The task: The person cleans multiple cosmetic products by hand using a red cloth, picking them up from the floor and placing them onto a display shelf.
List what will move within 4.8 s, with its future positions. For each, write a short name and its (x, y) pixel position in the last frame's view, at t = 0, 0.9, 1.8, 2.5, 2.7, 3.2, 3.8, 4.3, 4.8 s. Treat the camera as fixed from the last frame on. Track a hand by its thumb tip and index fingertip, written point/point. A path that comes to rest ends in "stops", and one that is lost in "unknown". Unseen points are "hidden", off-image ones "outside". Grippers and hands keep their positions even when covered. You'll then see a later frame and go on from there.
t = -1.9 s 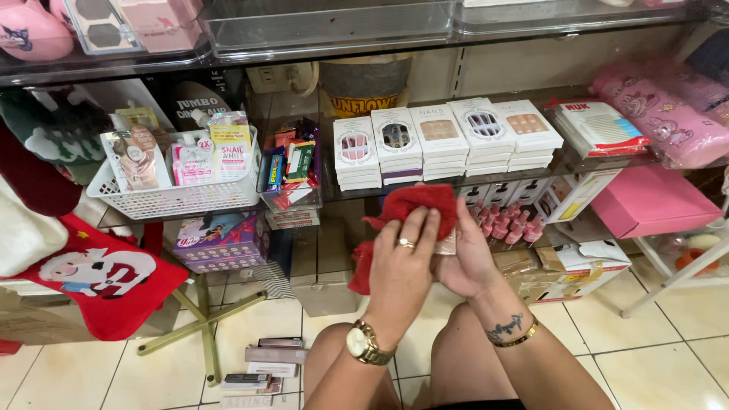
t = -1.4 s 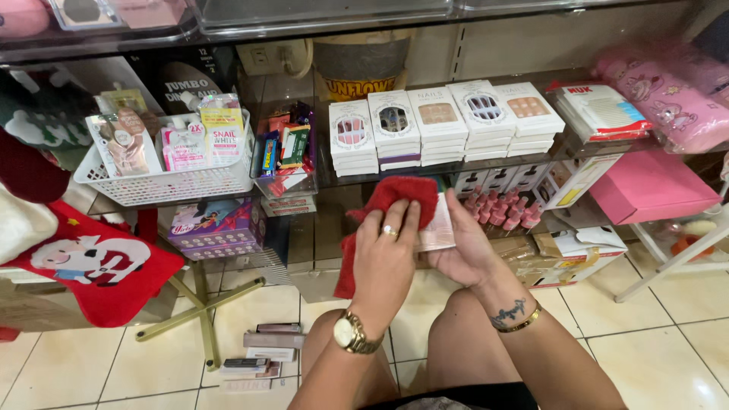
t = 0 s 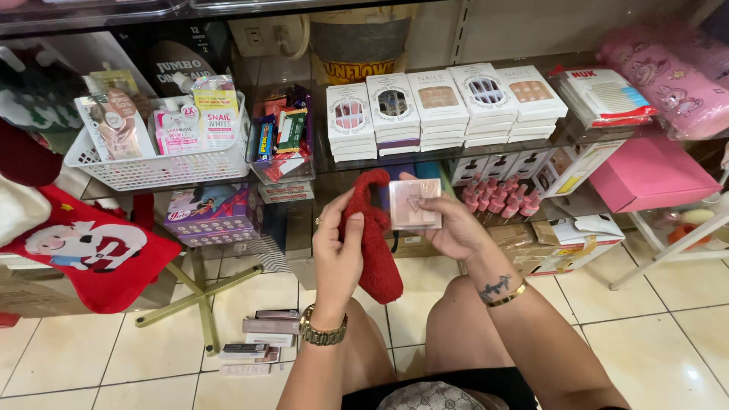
red cloth: (375, 237) (383, 188) (383, 207) (378, 211) (417, 215) (401, 219) (401, 197) (404, 214) (387, 259)
pink eyeshadow palette: (415, 204) (417, 218) (429, 217) (429, 207) (431, 206) (436, 202) (435, 223) (439, 215) (432, 225)
left hand: (358, 221)/(358, 195) (390, 219)/(399, 195) (400, 240)/(414, 215) (382, 246)/(401, 218) (428, 247)/(448, 225) (392, 246)/(413, 229) (416, 232)/(426, 206) (401, 249)/(421, 230) (412, 234)/(411, 213)
right hand: (424, 207)/(411, 186) (435, 190)/(402, 199) (442, 189)/(404, 191) (451, 188)/(422, 191) (447, 192)/(421, 195) (458, 185)/(428, 189) (442, 192)/(405, 194) (448, 189)/(411, 192) (444, 181)/(416, 193)

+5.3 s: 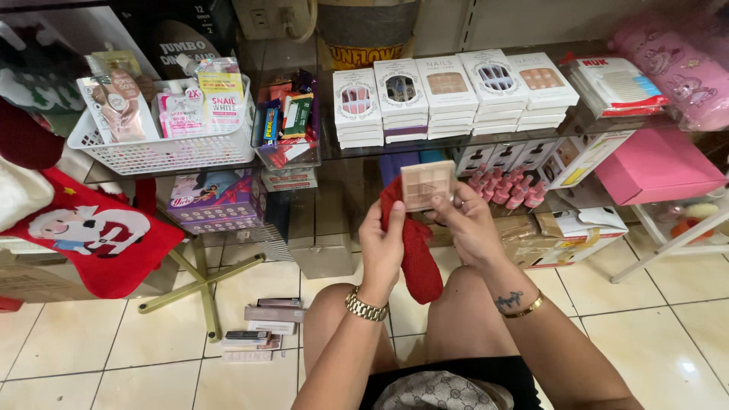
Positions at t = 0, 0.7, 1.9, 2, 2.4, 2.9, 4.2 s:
red cloth: (416, 251) (406, 190) (399, 204) (402, 202) (384, 181) (384, 173) (385, 197)
pink eyeshadow palette: (428, 186) (443, 190) (419, 178) (419, 178) (426, 204) (425, 197) (424, 183)
left hand: (408, 210)/(406, 199) (411, 220)/(416, 189) (419, 238)/(433, 209) (410, 239)/(426, 210) (412, 203)/(421, 174) (404, 202)/(414, 172) (391, 228)/(415, 212)
right hand: (434, 204)/(438, 190) (445, 209)/(446, 188) (442, 178)/(431, 166) (442, 179)/(430, 165) (422, 201)/(416, 179) (434, 187)/(419, 176) (453, 168)/(432, 162)

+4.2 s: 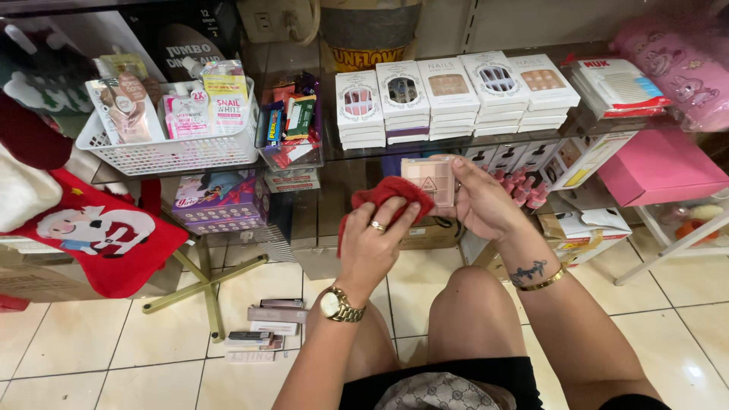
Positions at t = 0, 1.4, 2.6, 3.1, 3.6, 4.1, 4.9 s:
red cloth: (390, 197) (393, 186) (422, 263) (426, 273) stops
pink eyeshadow palette: (428, 183) hidden outside outside outside stops
left hand: (395, 228)/(419, 212) (423, 219)/(440, 190) (403, 278)/(427, 263) (422, 282)/(433, 271) (418, 287)/(435, 274) (429, 288)/(437, 276) (423, 287)/(437, 275)
right hand: (457, 168)/(437, 163) (450, 166)/(432, 158) outside outside outside outside outside

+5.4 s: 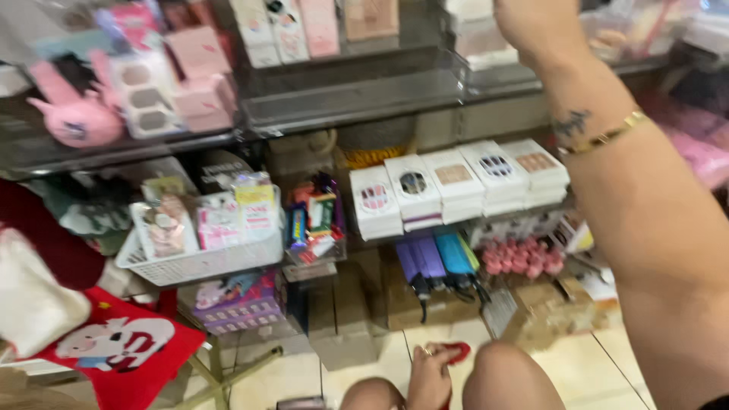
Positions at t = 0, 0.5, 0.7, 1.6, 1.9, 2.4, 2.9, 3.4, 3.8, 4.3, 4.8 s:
red cloth: (456, 353) (449, 369) (451, 381) (442, 385) (441, 388) (435, 383) (440, 381) (432, 356) (440, 349) (422, 319) (417, 373)
peach square box: hidden outside outside outside outside outside outside (503, 347) (450, 316) (450, 335) (446, 322)
left hand: (441, 367)/(466, 352) (436, 375)/(459, 352) (437, 382)/(463, 362) (426, 383)/(446, 365) (424, 384)/(442, 367) (421, 381)/(438, 365) (423, 377)/(443, 360) (424, 361)/(437, 335) (470, 385)/(481, 354) (433, 359)/(440, 329) (436, 337)/(429, 320)

